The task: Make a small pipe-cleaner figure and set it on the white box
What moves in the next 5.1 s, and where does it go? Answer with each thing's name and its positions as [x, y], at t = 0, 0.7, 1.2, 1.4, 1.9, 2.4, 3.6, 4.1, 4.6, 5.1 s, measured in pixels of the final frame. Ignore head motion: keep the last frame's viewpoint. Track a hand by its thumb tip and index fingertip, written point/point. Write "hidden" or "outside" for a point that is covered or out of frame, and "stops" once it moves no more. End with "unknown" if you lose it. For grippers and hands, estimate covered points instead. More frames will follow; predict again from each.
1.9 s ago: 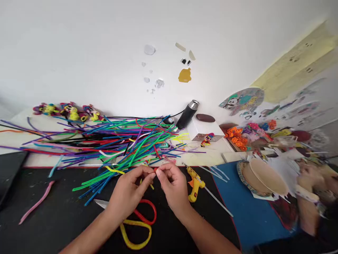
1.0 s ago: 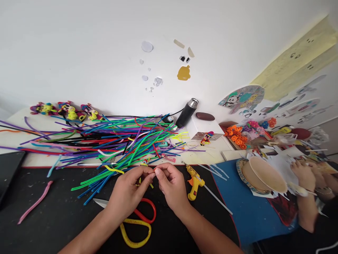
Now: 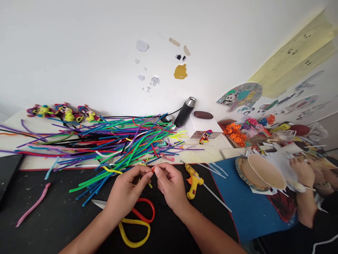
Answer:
small red pipe-cleaner piece: [153, 169] [154, 171] [153, 171] [151, 171] [154, 172] [155, 173] [154, 176] stops
right hand: [155, 167]/[153, 172] [156, 169]/[155, 173] [156, 170]/[155, 175] [159, 167]/[157, 174] [157, 172]/[156, 176] [158, 173]/[156, 175] [156, 176]/[155, 180] stops

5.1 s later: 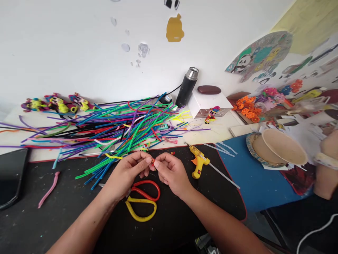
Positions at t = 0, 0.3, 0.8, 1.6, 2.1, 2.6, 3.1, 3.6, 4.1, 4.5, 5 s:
left hand: [153, 157]/[152, 164] [155, 159]/[152, 165] [154, 159]/[154, 163] [155, 160]/[152, 165] [156, 159]/[154, 162] [159, 162]/[155, 165] [157, 159]/[154, 163] stops

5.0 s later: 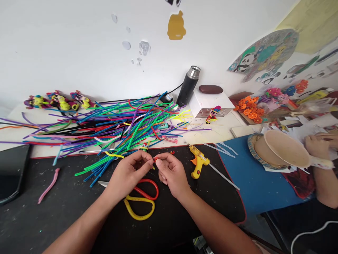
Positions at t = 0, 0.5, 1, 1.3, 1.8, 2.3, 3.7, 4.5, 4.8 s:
small red pipe-cleaner piece: [155, 159] [155, 159] [156, 160] [155, 160] [156, 160] [156, 160] [154, 163] [148, 149] [140, 150]
left hand: [155, 160]/[153, 163] [155, 160]/[153, 164] [155, 159]/[153, 163] [155, 159]/[153, 163] [156, 159]/[153, 163] [156, 159]/[154, 161] [155, 160]/[154, 163] [149, 156]/[148, 152] [142, 151]/[141, 148]
right hand: [157, 160]/[155, 160] [157, 160]/[157, 162] [159, 158]/[157, 162] [158, 159]/[158, 162] [158, 159]/[157, 162] [158, 159]/[158, 163] [157, 160]/[157, 166] [150, 148]/[151, 152] [141, 148]/[142, 152]

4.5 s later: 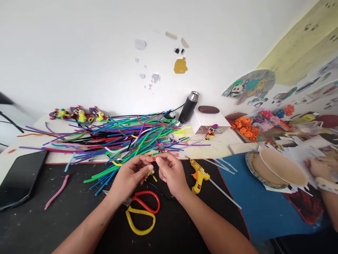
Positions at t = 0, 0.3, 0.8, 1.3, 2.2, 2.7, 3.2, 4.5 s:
small red pipe-cleaner piece: [154, 159] [148, 159] [148, 159] [148, 160] [158, 157] [154, 160] [154, 162] [159, 168]
left hand: [155, 165]/[153, 162] [149, 160]/[148, 158] [147, 158]/[145, 160] [150, 160]/[148, 162] [148, 158]/[147, 158] [154, 162]/[153, 165] [153, 163]/[153, 166] [157, 167]/[156, 171]
right hand: [157, 157]/[157, 162] [149, 157]/[148, 161] [152, 157]/[150, 160] [151, 160]/[150, 162] [161, 155]/[161, 160] [157, 158]/[157, 164] [156, 159]/[157, 165] [170, 151]/[170, 156]

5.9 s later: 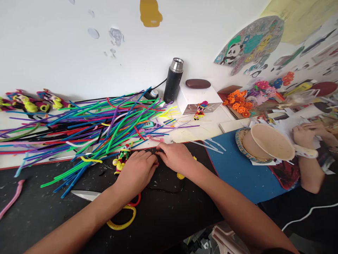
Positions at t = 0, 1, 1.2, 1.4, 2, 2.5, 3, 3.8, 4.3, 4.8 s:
small red pipe-cleaner piece: hidden [159, 162] [158, 161] [159, 161] [157, 165] [156, 168] [158, 164] stops
left hand: [156, 163]/[156, 165] [150, 164]/[151, 166] [149, 164]/[150, 165] [151, 164]/[151, 167] [156, 167]/[156, 169] [150, 161]/[153, 159] [151, 164]/[150, 165] [149, 164]/[150, 163] [143, 164]/[145, 164] [150, 166]/[152, 168]
right hand: [158, 153]/[158, 149] [162, 163]/[161, 161] [162, 162]/[161, 160] [161, 163]/[160, 160] [156, 161]/[154, 160] [158, 170]/[159, 166] [159, 165]/[159, 164] [163, 160]/[160, 159] [163, 162]/[161, 162] [159, 166]/[159, 165]

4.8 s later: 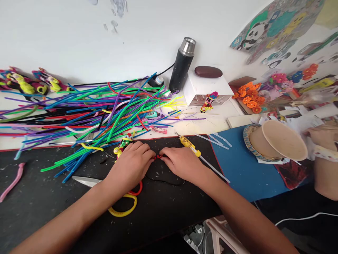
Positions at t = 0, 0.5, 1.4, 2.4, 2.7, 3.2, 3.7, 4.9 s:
small red pipe-cleaner piece: [159, 157] [160, 157] [144, 151] [139, 163] [137, 160] [138, 161] [138, 163] [192, 166]
left hand: [153, 157]/[154, 159] [154, 156]/[157, 156] [144, 153]/[145, 152] [139, 159]/[138, 164] [137, 157]/[138, 161] [138, 160]/[136, 163] [139, 163]/[137, 166] [190, 160]/[188, 157]
right hand: [162, 158]/[161, 156] [163, 158]/[163, 157] [147, 148]/[149, 152] [141, 159]/[144, 162] [139, 156]/[143, 162] [139, 156]/[142, 162] [138, 158]/[143, 164] [195, 160]/[192, 169]

